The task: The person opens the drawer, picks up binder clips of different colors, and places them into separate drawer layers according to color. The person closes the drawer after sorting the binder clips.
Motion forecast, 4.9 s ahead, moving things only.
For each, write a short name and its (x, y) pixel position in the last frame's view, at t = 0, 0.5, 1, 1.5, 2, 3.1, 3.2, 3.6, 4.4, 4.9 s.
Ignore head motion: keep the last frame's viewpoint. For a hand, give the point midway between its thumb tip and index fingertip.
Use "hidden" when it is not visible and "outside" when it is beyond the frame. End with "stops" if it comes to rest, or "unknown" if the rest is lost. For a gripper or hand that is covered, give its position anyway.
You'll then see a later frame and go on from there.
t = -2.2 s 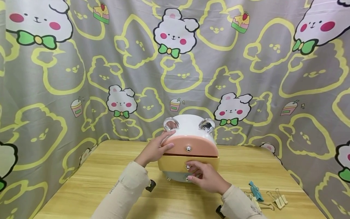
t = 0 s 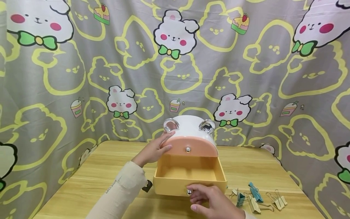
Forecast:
right hand: (188, 200) (190, 201) (190, 204) (192, 207) (194, 208) (229, 176) (230, 175) (241, 172) (262, 178) (268, 187)

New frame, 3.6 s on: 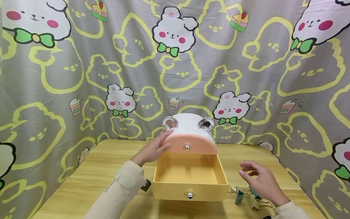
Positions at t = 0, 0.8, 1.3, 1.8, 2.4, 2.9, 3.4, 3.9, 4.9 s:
large yellow binder clip: (278, 198) (278, 198) (278, 198) (278, 195) (277, 194) (275, 192) (274, 190) (272, 185) (264, 177)
right hand: (240, 169) (260, 175) (267, 184) (270, 197) (270, 197) (269, 194) (268, 189) (267, 184) (261, 175)

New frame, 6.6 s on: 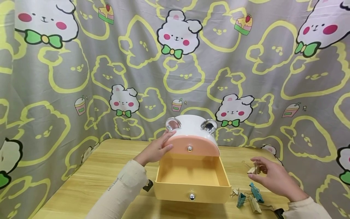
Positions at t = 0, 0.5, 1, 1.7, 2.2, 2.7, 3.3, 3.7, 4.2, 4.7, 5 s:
large yellow binder clip: (253, 170) (247, 166) (241, 163) (233, 160) (228, 160) (224, 159) (219, 160) (218, 162) (210, 179) stops
right hand: (250, 169) (244, 166) (239, 163) (231, 159) (227, 159) (222, 159) (217, 160) (216, 161) (217, 160) (225, 161) (230, 164)

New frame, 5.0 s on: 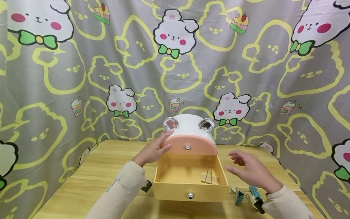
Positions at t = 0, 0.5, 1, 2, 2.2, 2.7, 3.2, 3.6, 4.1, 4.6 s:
large yellow binder clip: (253, 203) (253, 203) (253, 203) (253, 203) (253, 203) (252, 202) (252, 201) (250, 198) (250, 196) (249, 193)
left hand: (172, 140) (171, 145) (167, 145) stops
right hand: (228, 162) (234, 170) (244, 184) (252, 199) (251, 201) (249, 205) (249, 205) (249, 203) (249, 201) (248, 196)

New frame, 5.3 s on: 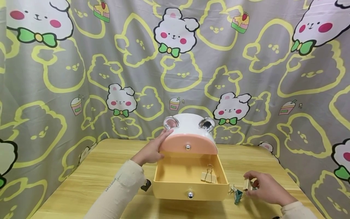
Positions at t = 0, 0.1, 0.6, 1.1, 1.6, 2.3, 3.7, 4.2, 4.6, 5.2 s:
large yellow binder clip: (247, 185) (247, 183) (246, 179) (244, 173) (241, 170) (236, 165) (211, 159) (205, 161) (202, 160) (185, 172)
right hand: (246, 189) (245, 188) (244, 182) (242, 176) (239, 171) (233, 166) (209, 163) (203, 164) (201, 164) (209, 159)

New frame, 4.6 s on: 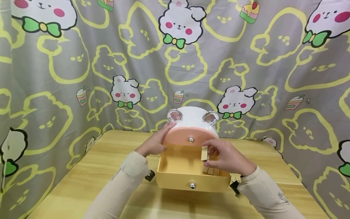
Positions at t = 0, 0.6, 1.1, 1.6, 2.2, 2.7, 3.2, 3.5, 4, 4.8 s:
large yellow binder clip: (205, 153) (187, 164) stops
right hand: (203, 157) (212, 152) (227, 150) (231, 160) (233, 178) (235, 183) (236, 180) (235, 181) (234, 186) (235, 188)

